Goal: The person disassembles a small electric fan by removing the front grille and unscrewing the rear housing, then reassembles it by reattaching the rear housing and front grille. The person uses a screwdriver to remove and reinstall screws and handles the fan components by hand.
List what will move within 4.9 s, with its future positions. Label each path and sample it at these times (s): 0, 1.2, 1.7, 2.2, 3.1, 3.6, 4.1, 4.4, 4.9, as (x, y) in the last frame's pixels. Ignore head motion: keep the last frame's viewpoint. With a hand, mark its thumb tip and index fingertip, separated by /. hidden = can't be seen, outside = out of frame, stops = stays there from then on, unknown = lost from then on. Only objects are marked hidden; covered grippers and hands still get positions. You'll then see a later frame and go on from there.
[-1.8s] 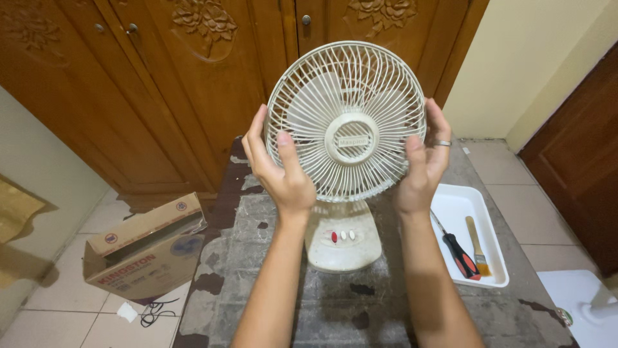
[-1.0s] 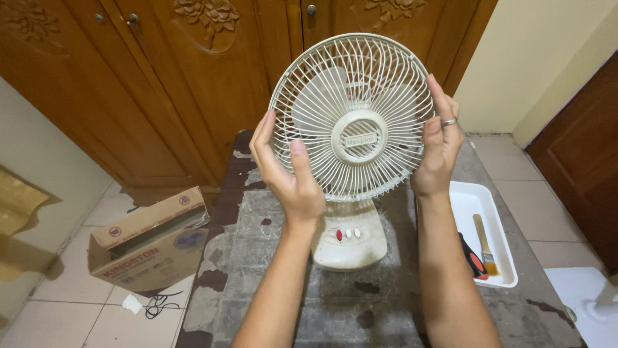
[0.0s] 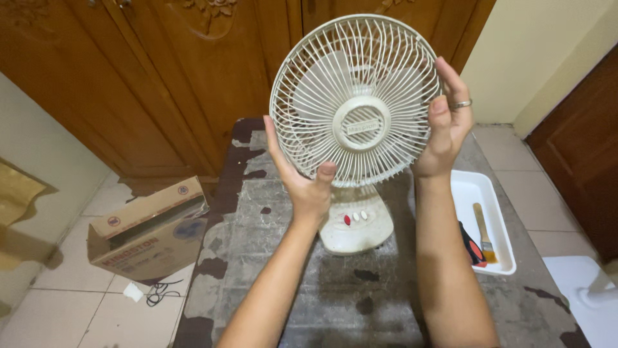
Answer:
small white electric fan: (357, 132) (353, 127) (353, 127) (352, 128) (353, 128) (351, 129) (351, 134) (365, 137) (380, 134)
left hand: (327, 160)/(265, 116) (322, 152)/(261, 119) (393, 179)/(314, 166) (394, 178)/(314, 166) (395, 179)/(316, 166) (394, 179)/(315, 164) (388, 185)/(313, 167) (367, 193)/(302, 162) (314, 179)/(312, 168)
right hand: (438, 100)/(441, 62) (421, 151)/(424, 110) (424, 153)/(426, 115) (422, 162)/(426, 117) (419, 159)/(424, 116) (416, 162)/(423, 116) (399, 182)/(409, 127) (404, 187)/(404, 148) (345, 191)/(380, 162)

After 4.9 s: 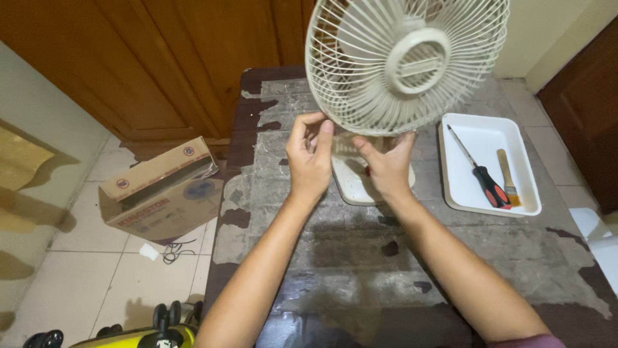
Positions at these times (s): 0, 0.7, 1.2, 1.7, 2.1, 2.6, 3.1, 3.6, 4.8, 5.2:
small white electric fan: (401, 75) (398, 81) (397, 80) (396, 76) (394, 76) (394, 74) (391, 74) (389, 76) (384, 82) (385, 79)
left hand: (330, 125)/(327, 113) (329, 121)/(305, 79) (330, 122)/(306, 80) (330, 121)/(306, 80) (330, 119)/(306, 79) (330, 119)/(314, 87) (328, 121)/(314, 92) (325, 121)/(314, 94) (361, 125)/(305, 88) (364, 135)/(311, 93)
right hand: (361, 139)/(396, 109) (347, 137)/(385, 106) (353, 135)/(397, 114) (348, 135)/(467, 105) (348, 135)/(464, 102) (344, 131)/(461, 101) (341, 134)/(458, 102) (339, 133)/(456, 102) (403, 118)/(466, 93) (395, 135)/(466, 99)

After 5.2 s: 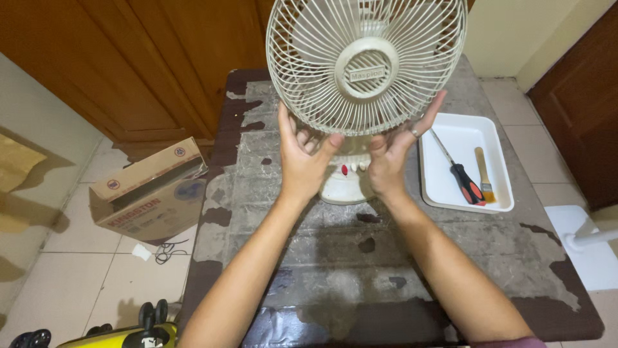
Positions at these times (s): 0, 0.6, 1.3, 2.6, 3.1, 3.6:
small white electric fan: (363, 81) (357, 77) (368, 72) (359, 87) (336, 92) (336, 92)
white plastic tool tray: (464, 161) (464, 161) (464, 161) (464, 161) (468, 156) (431, 198)
left hand: (341, 138)/(291, 96) (344, 132)/(324, 103) (355, 115)/(339, 87) (367, 156)/(357, 137) (436, 188)/(421, 166) (368, 176)/(380, 168)
right hand: (372, 138)/(443, 101) (380, 118)/(389, 91) (378, 110)/(391, 88) (379, 144)/(384, 124) (489, 172)/(508, 156) (479, 171)/(489, 166)

